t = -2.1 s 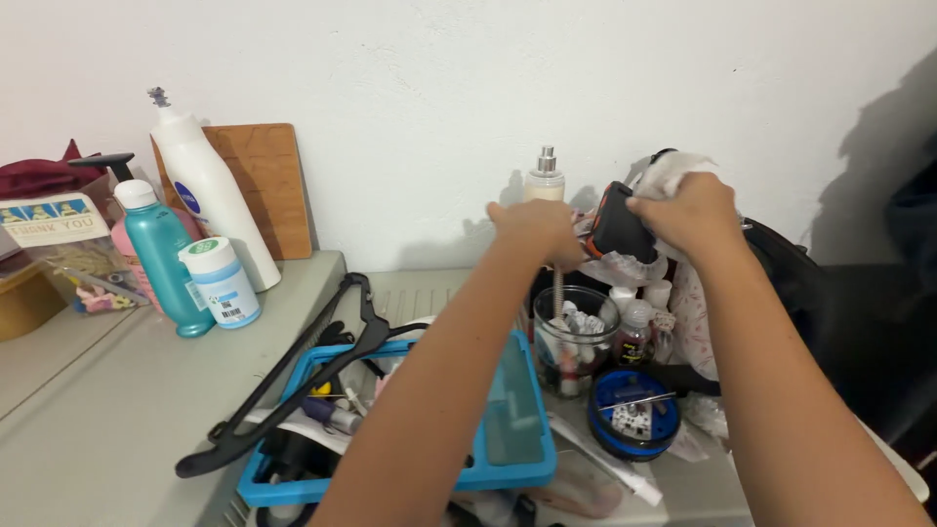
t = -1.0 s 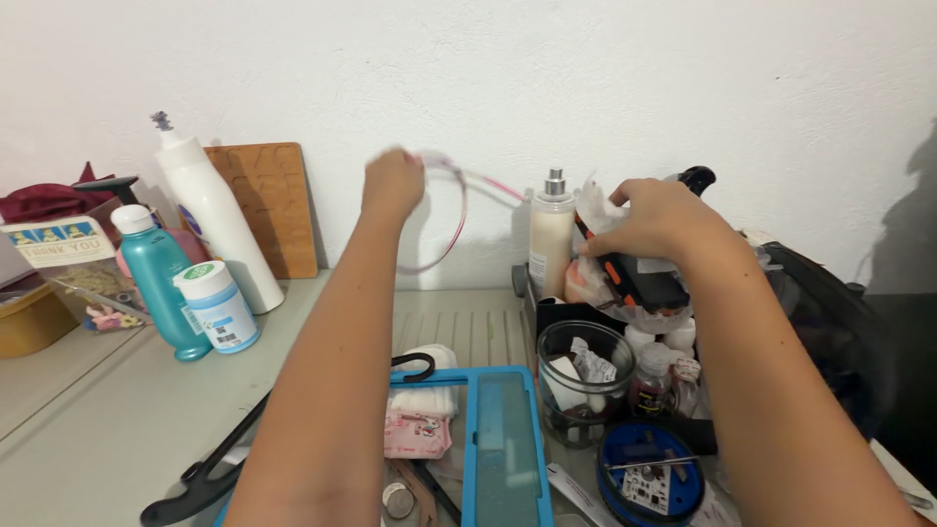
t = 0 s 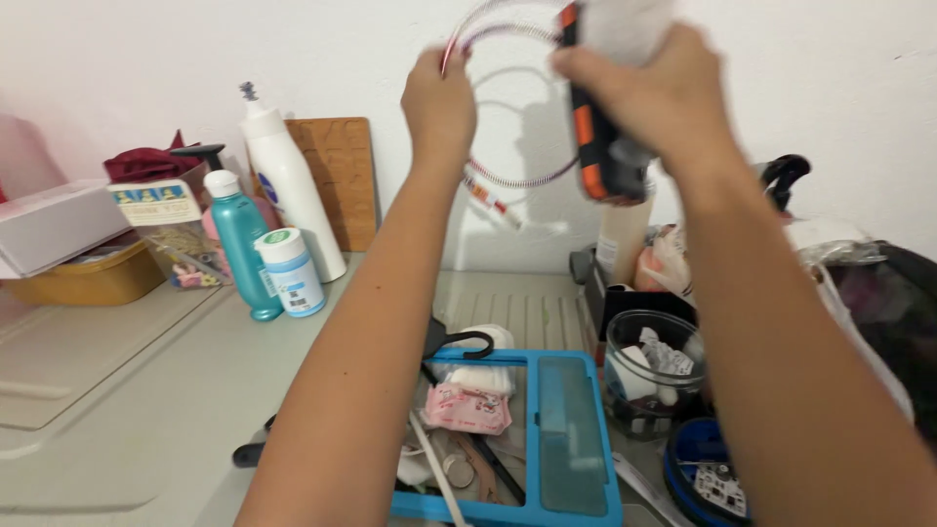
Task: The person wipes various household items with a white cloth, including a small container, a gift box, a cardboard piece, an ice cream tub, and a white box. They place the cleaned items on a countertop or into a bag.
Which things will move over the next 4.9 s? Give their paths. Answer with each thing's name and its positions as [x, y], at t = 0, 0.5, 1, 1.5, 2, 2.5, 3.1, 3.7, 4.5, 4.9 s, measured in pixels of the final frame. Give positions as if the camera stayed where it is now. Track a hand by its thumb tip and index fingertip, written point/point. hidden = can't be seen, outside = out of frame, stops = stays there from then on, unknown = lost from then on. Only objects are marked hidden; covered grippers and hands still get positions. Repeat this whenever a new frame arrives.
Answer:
white cloth: [627, 29] [495, 283] [743, 241] [761, 201] [755, 232] [777, 199] [784, 223] [704, 201] [796, 162] [699, 162]
pink braided cable: [505, 102] [461, 331] [532, 363] [532, 363] [532, 363] [532, 363] [532, 363] [532, 363] [532, 363] hidden
black and orange power bank: [603, 124] [513, 341] [586, 331] stops
drawstring pouch with orange contents: [666, 261] [666, 261] [730, 278] [731, 251] [720, 243] [719, 240] [738, 253] [529, 217] [507, 291] [507, 291]
cream perfume spray bottle: [624, 237] [624, 237] [624, 237] [624, 237] [624, 237] [624, 237] [624, 237] [624, 237] [653, 218] [611, 168]
left hand: [455, 58]/[464, 60] [448, 261]/[437, 256] [689, 224]/[638, 225] [603, 183]/[601, 187] [568, 193]/[569, 189] [534, 211]/[529, 205] [687, 253]/[646, 209] [493, 118]/[484, 98] [653, 217]/[612, 200] [534, 100]/[537, 113]
right hand: [569, 65]/[629, 65] [475, 316]/[514, 282] [715, 224]/[731, 184] [756, 175]/[769, 171] [760, 212]/[727, 168] [781, 118]/[771, 143] [760, 169]/[773, 144] [693, 138]/[692, 121] [825, 152]/[838, 135] [736, 153]/[750, 131]

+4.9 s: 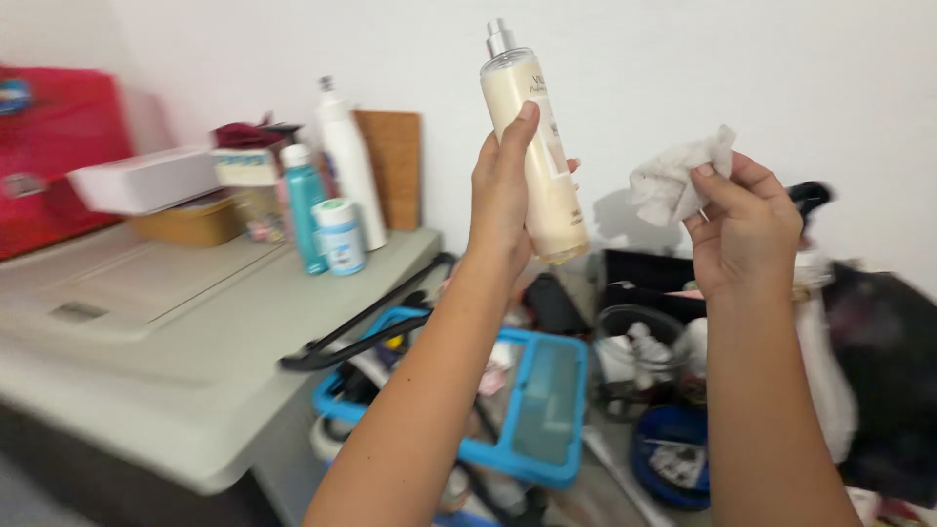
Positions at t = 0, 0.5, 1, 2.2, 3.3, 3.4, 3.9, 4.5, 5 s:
white cloth: [678, 176] [423, 295] [420, 355] outside outside outside outside outside outside
cream perfume spray bottle: [534, 151] [251, 216] [203, 233] outside outside outside outside outside outside
left hand: [530, 111]/[543, 123] [245, 153]/[277, 153] [239, 175]/[277, 181] outside outside outside outside outside outside
right hand: [707, 170]/[723, 153] [371, 276]/[405, 266] [401, 320]/[417, 317] [94, 479]/[123, 469] outside outside outside outside outside

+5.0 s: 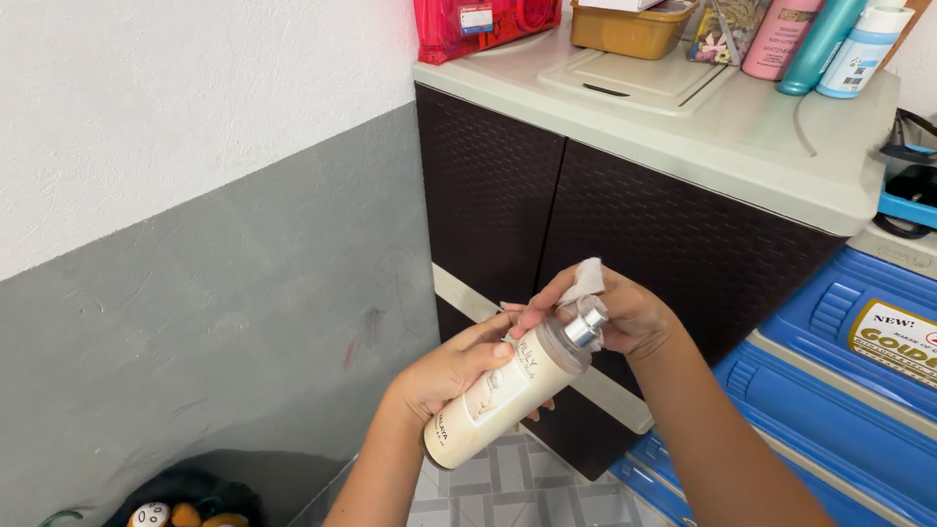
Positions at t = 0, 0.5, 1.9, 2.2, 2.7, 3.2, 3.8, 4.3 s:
white cloth: [586, 281] [580, 212] [561, 289] [584, 290] [570, 321] [554, 260] [553, 282] [541, 304]
cream perfume spray bottle: [509, 388] [506, 350] [530, 296] [540, 322] [501, 296] [498, 303] [502, 291] [453, 310]
left hand: [512, 342]/[538, 317] [504, 298]/[527, 314] [514, 238]/[536, 235] [561, 278]/[544, 254] [518, 275]/[501, 229] [530, 305]/[508, 256] [526, 308]/[513, 255] [510, 314]/[522, 282]
right hand: [569, 318]/[541, 302] [556, 248]/[548, 220] [500, 329]/[505, 303] [510, 334]/[510, 323] [547, 327]/[519, 372] [546, 274]/[538, 246] [534, 278]/[530, 260] [534, 290]/[525, 284]

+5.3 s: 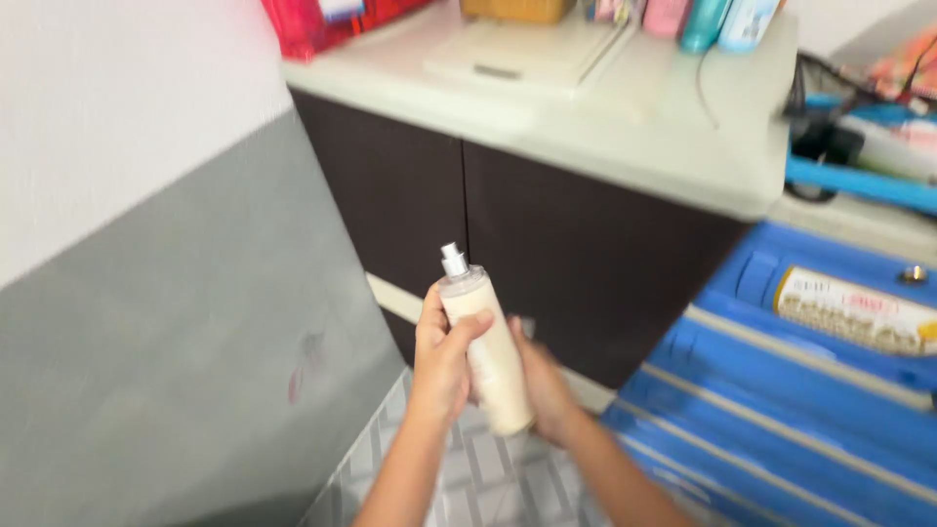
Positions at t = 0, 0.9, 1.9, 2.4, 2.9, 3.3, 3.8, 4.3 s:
white cloth: [524, 328] [699, 59] outside outside outside outside outside [878, 184]
cream perfume spray bottle: [486, 346] [636, 28] outside stops
black rectangular box: hidden hidden outside outside outside outside outside [752, 250]
left hand: [486, 320]/[469, 282] outside outside outside outside outside [871, 157]/[792, 30] [638, 340]/[570, 207]
right hand: [520, 316]/[477, 335] [666, 78]/[675, 59] outside outside outside outside outside [798, 202]/[791, 182]

